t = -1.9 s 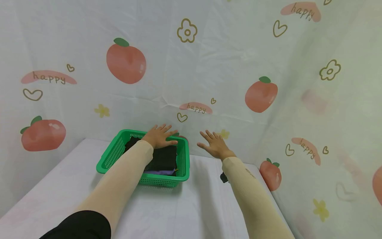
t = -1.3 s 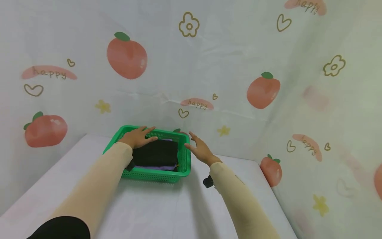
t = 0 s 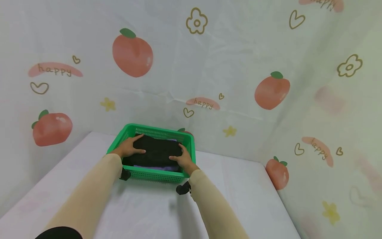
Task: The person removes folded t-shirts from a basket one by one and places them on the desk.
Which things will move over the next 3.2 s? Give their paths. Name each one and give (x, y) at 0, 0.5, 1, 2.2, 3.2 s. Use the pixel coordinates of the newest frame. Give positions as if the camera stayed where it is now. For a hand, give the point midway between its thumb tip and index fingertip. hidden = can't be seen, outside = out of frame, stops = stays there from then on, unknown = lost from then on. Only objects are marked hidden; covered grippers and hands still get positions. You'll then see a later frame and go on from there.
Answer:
folded black t-shirt: (155, 152) (155, 152) (155, 152) (178, 146) (203, 147)
left hand: (141, 144) (140, 144) (139, 142) (161, 137) (186, 137)
right hand: (172, 151) (172, 150) (173, 149) (195, 145) (219, 148)

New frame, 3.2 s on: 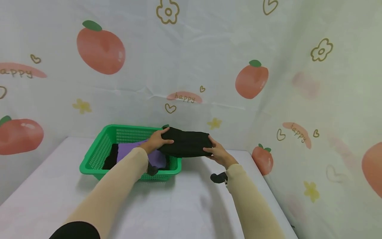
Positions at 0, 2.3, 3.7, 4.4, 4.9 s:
folded black t-shirt: (186, 143) (210, 160) stops
folded purple t-shirt: (135, 150) (135, 150) (135, 150) (135, 150) (142, 153)
left hand: (169, 134) (190, 156) (149, 137) (123, 140) (124, 142)
right hand: (204, 142) (226, 162) (173, 145) (157, 149) (154, 150)

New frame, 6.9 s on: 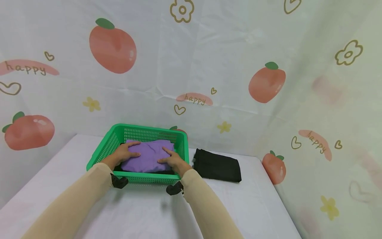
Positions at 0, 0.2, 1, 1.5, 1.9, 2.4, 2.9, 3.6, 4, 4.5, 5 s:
folded purple t-shirt: (149, 157) (148, 156) (148, 153) (150, 153) (156, 152) (165, 156) (171, 159) (181, 168) (190, 170) (209, 174) (226, 181)
left hand: (137, 148) (137, 147) (135, 143) (136, 142) (141, 141) (151, 145) (155, 149) (166, 155) (175, 158) (192, 165) (209, 172)
right hand: (157, 155) (157, 155) (159, 150) (164, 151) (171, 152) (181, 156) (187, 159) (196, 169) (206, 173) (224, 176) (242, 183)

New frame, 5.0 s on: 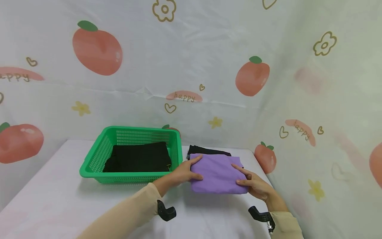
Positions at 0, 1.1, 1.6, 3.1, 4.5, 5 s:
folded purple t-shirt: (217, 174) (246, 183) (254, 191) (251, 195) stops
left hand: (201, 167) (230, 177) (234, 189) (201, 156) (122, 148) (124, 153)
right hand: (233, 175) (260, 184) (266, 192) (225, 153) (155, 156) (154, 160)

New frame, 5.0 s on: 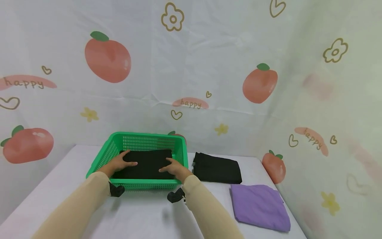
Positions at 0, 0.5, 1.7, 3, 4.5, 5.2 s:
larger folded black t-shirt: (146, 165) (147, 165) (144, 158) (160, 159) (184, 173) (199, 183)
left hand: (129, 158) (129, 160) (124, 149) (138, 147) (163, 159) (176, 167)
right hand: (159, 166) (158, 167) (162, 156) (181, 156) (207, 172) (222, 180)

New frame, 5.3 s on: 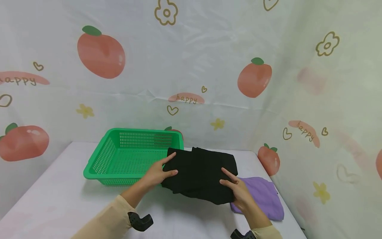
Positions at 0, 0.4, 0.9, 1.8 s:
larger folded black t-shirt: (198, 178) (206, 184) (212, 189) hidden
left hand: (175, 163) (182, 170) (192, 177) unknown
right hand: (220, 176) (228, 183) (233, 188) unknown

